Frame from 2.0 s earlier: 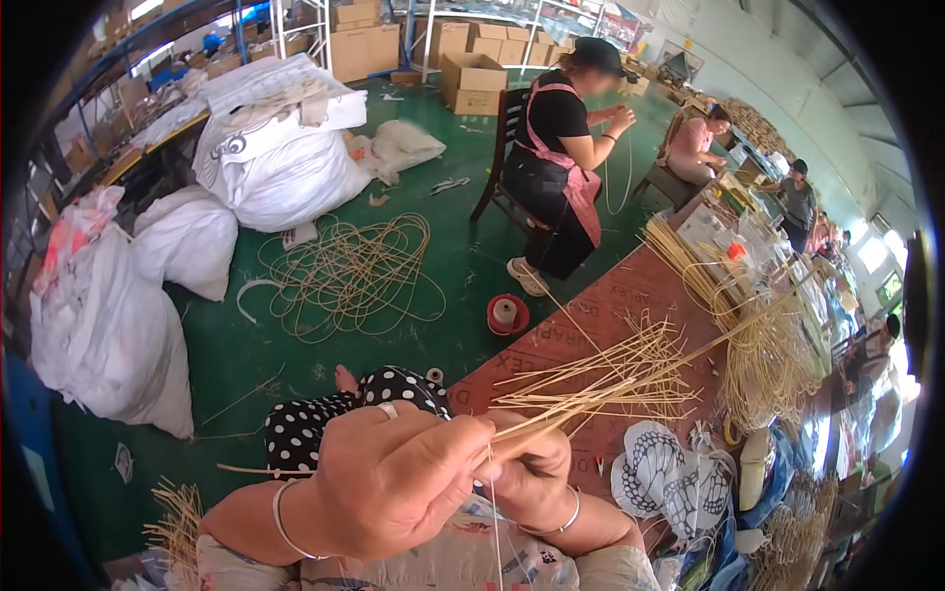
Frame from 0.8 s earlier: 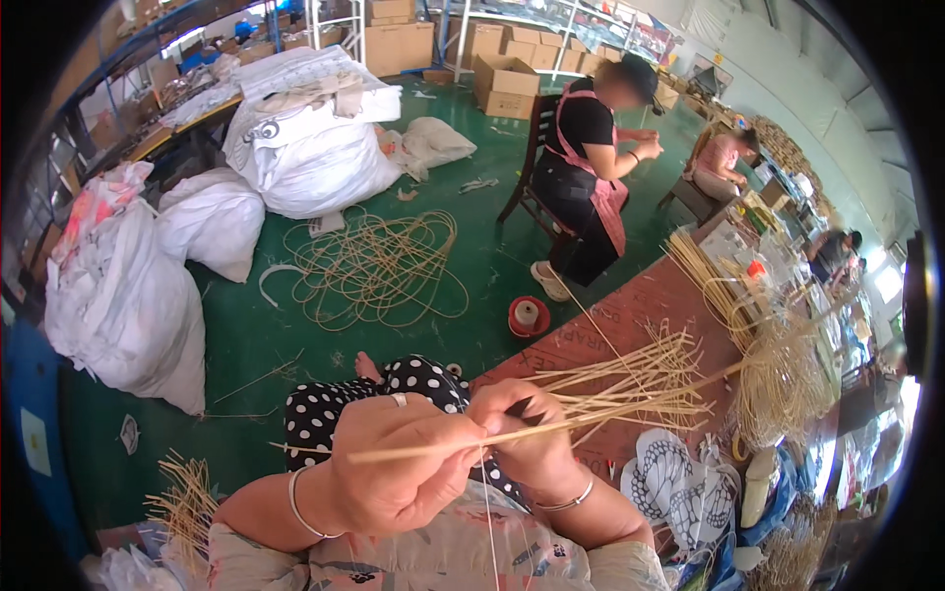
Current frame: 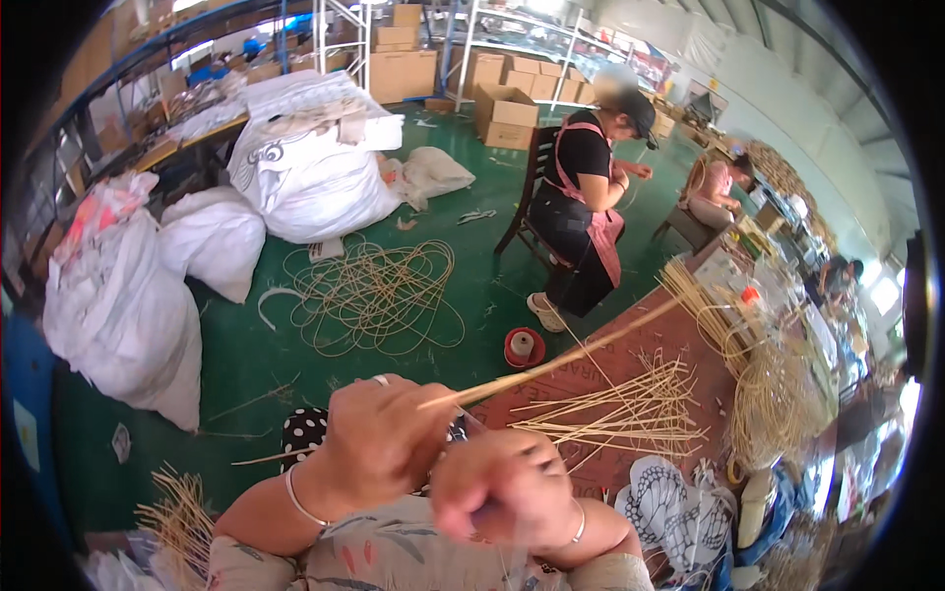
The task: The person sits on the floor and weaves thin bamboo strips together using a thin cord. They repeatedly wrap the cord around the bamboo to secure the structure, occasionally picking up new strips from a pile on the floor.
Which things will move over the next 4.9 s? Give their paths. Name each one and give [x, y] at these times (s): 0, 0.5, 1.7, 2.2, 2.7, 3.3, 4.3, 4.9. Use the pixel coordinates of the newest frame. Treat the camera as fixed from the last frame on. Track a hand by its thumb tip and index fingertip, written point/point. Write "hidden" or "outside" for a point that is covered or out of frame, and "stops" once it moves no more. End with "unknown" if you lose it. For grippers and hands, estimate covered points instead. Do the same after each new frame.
bent bamboo strip frame: [509, 381] [516, 499] [484, 412] [478, 365] [465, 354] [496, 403] [472, 428] [476, 435]
small dark thread snips: [480, 510] hidden [483, 469] [464, 434] [506, 408] [553, 406] hidden [480, 472]
thin white cord: [502, 561] [465, 547] [447, 514] [413, 511] hidden hidden [431, 516] [429, 524]
left hand: [438, 421]/[449, 402] [441, 502]/[448, 484] [422, 453]/[428, 436] [419, 439]/[415, 421] [416, 418]/[410, 406] [447, 457]/[445, 440] [417, 459]/[416, 441] [409, 467]/[409, 450]
right hand: [523, 479]/[474, 519] [449, 508]/[451, 491] [434, 446]/[437, 437] [441, 457]/[469, 411] [482, 416]/[514, 368] [573, 407]/[527, 399] [479, 414]/[479, 404] [435, 493]/[432, 486]

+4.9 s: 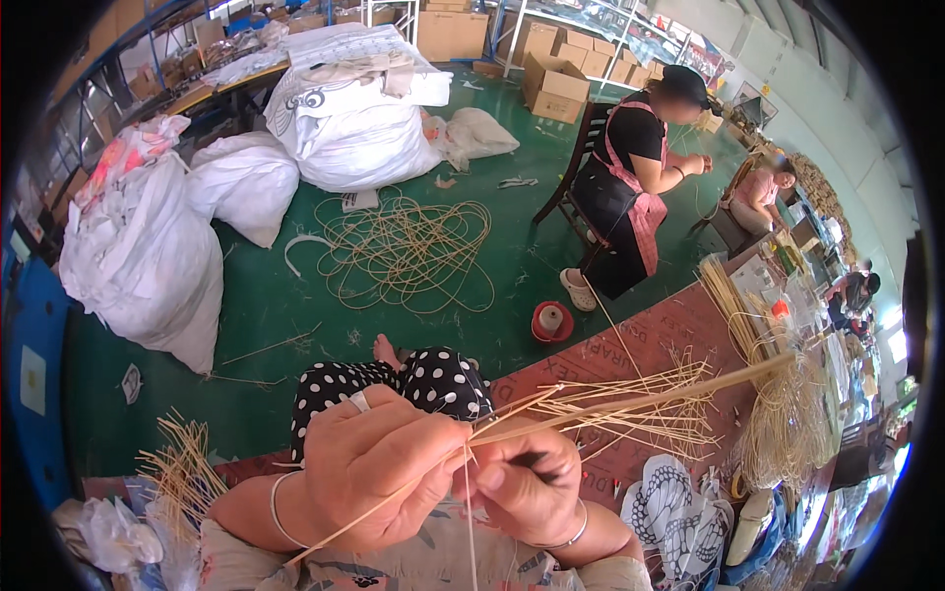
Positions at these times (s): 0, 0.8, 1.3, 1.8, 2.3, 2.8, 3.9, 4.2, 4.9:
bent bamboo strip frame: [539, 423] [535, 476] [531, 476] [511, 368] [532, 536] [480, 372] [471, 380] [465, 383] [480, 389]
small dark thread snips: [532, 462] [548, 452] [519, 431] [487, 395] [503, 417] [516, 437] [496, 461] [471, 475] [490, 401]
thin white cord: [470, 517] [479, 541] [485, 542] [517, 534] [509, 559] [465, 486] [466, 496] [453, 499] [486, 507]
left hand: [456, 451]/[461, 434] [473, 494]/[479, 484] [477, 485]/[487, 469] [453, 397]/[463, 387] [488, 524]/[497, 503] [441, 400]/[444, 391] [438, 406]/[440, 395] [443, 431]/[440, 397] [472, 439]/[467, 401]
right hand: [478, 481]/[476, 473] [519, 483]/[505, 441] [476, 465]/[483, 463] [511, 458]/[478, 466] [475, 534]/[480, 506] [455, 446]/[460, 440] [454, 472]/[453, 458] [452, 504]/[437, 492] [507, 407]/[502, 367]

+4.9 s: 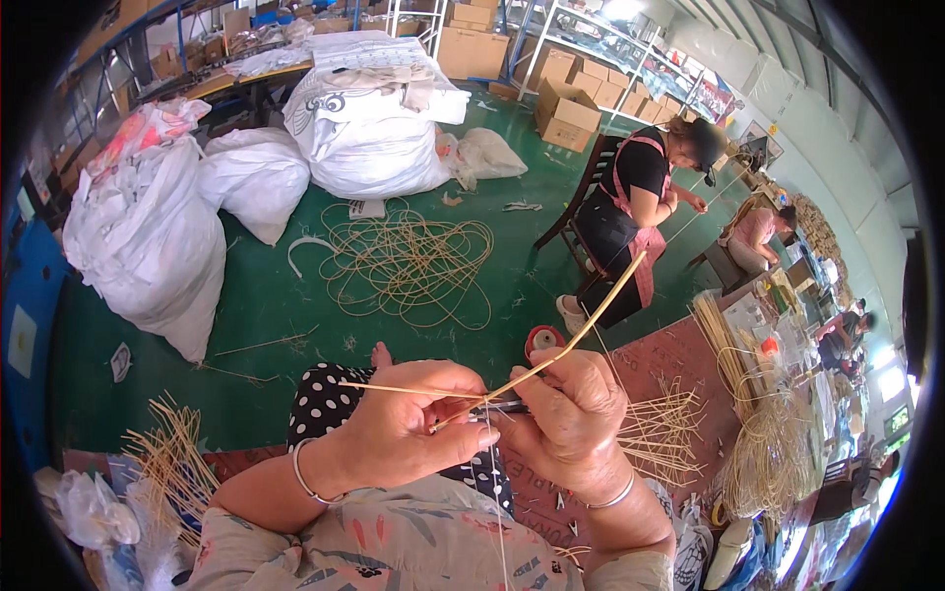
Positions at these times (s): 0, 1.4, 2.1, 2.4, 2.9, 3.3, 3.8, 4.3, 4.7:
bent bamboo strip frame: [499, 393] [482, 377] [139, 440] hidden hidden hidden hidden hidden hidden
bent bamboo strip frame: [622, 381] [622, 381] [622, 381] [622, 381] [622, 381] [622, 381] [685, 382] [669, 400] [695, 396]
small dark thread snips: [505, 406] [530, 377] [585, 436] [598, 450] [608, 461] [620, 451] [623, 459] [620, 471] [618, 481]
left hand: [488, 438]/[485, 404] [439, 432]/[441, 407] [159, 464]/[161, 469] [221, 471]/[215, 462] [237, 425]/[230, 416] [233, 425]/[226, 416] [256, 417]/[252, 408] [305, 410]/[293, 414] [321, 410]/[317, 407]
right hand: [517, 414]/[520, 375] [505, 392]/[514, 368] [542, 365]/[546, 364] [566, 419]/[563, 418] [601, 455]/[598, 467] [616, 447]/[616, 455] [619, 461]/[625, 465] [607, 477]/[609, 474] [617, 482]/[621, 478]

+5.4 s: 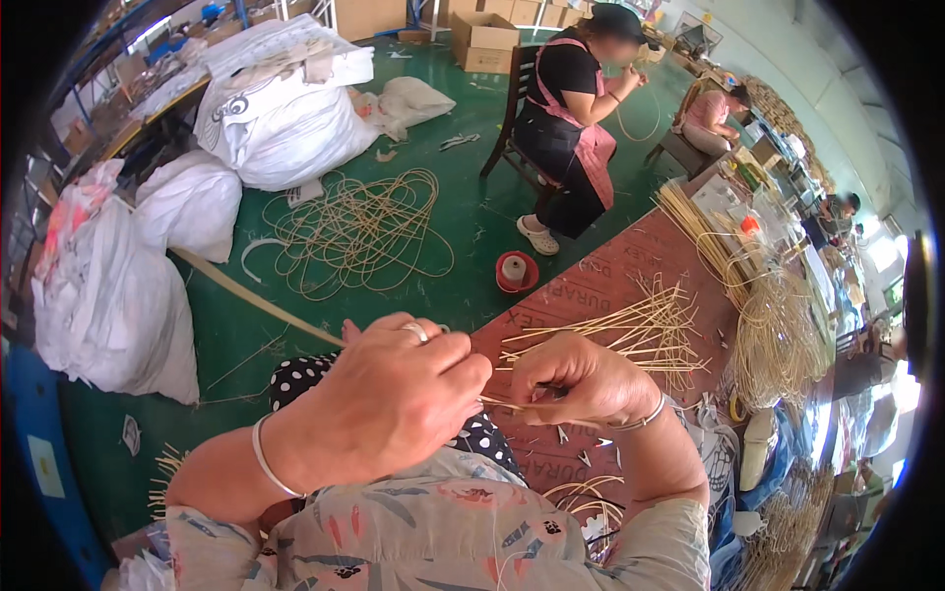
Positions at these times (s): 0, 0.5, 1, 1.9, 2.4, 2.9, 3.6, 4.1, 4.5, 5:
bent bamboo strip frame: [384, 358] [387, 360] [425, 369] [486, 365] [245, 475] [498, 518] [478, 401] [493, 430] [471, 409] [229, 358]
small dark thread snips: [552, 390] [532, 371] [477, 414] [695, 426] hidden hidden hidden hidden [443, 396] hidden
thin white cord: hidden [422, 386] [438, 439] hidden hidden [489, 515] [443, 508] [443, 521] [428, 519] hidden
left hand: [452, 413]/[465, 382] [376, 403]/[368, 390] [399, 377]/[390, 358] [396, 403]/[396, 404] outside/[502, 584] [456, 542]/[467, 519] [422, 454]/[410, 436] [415, 471]/[425, 463] [403, 456]/[395, 434] [202, 453]/[201, 440]
right hand: [526, 418]/[527, 410] [499, 405]/[502, 391] [500, 386]/[493, 375] [616, 374]/[631, 369] outside [496, 488]/[483, 474] [440, 492]/[433, 455] [435, 428]/[425, 416] [415, 436]/[397, 427] outside

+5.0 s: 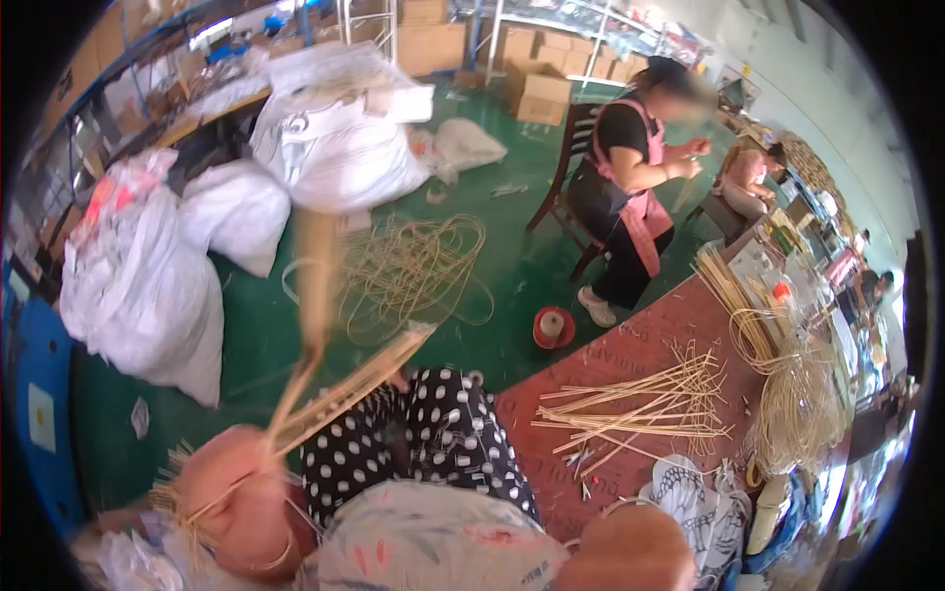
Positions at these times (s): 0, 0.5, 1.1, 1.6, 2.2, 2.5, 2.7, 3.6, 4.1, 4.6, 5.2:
bent bamboo strip frame: [303, 392] [256, 339] [543, 449] [499, 368] [554, 510] [554, 499] [525, 439] [463, 365] [537, 510] [473, 361] [504, 371]
small dark thread snips: hidden hidden hidden hidden hidden [531, 555] [525, 518] [490, 446] [480, 436] [472, 428] [468, 441]
thin white cord: hidden hidden hidden [476, 511] [492, 553] [495, 548] [484, 541] [450, 517] [455, 524] [454, 504] [454, 533]
left hand: [263, 480]/[260, 466] [220, 413]/[229, 421] [466, 478]/[473, 455] [453, 422]/[450, 409] [450, 519]/[453, 504] [447, 512]/[454, 505] [438, 478]/[436, 467] [417, 411]/[414, 402] [423, 522]/[428, 515] [424, 403]/[424, 395] [459, 474]/[445, 421]
right hand: outside outside [645, 569]/outside [451, 418]/[450, 411] outside [470, 519]/[455, 491] [470, 484]/[481, 471] [428, 466]/[432, 463] [457, 579]/[452, 549] [433, 402]/[440, 396] [439, 443]/[472, 419]

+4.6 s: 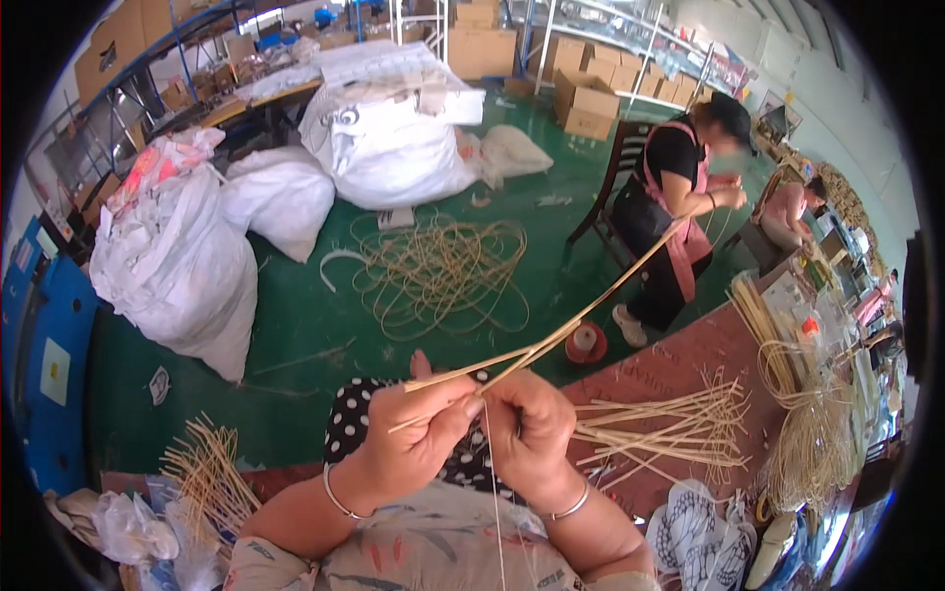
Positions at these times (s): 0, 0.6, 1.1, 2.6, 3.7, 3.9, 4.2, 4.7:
bent bamboo strip frame: [532, 355] [565, 366] [530, 347] [456, 569] [541, 446] [530, 486] [539, 494] [511, 472]
small dark thread snips: [520, 421] [519, 431] [585, 404] hidden hidden hidden hidden [538, 429]
thin white cord: [493, 495] [495, 522] hidden hidden [504, 543] [492, 547] [489, 557] [488, 544]
left hand: [479, 391]/[478, 384] [509, 463]/[501, 409] [464, 400]/[480, 394] [489, 573]/[508, 557] [490, 493]/[496, 480] [485, 507]/[489, 497] [483, 516]/[490, 504] [468, 493]/[476, 478]
right hand: [483, 393]/[494, 386] [488, 432]/[528, 409] [600, 358]/[607, 344] [580, 575]/[562, 564] [502, 524]/[499, 483] [587, 554]/[573, 510] [529, 489]/[514, 453] [540, 409]/[535, 408]

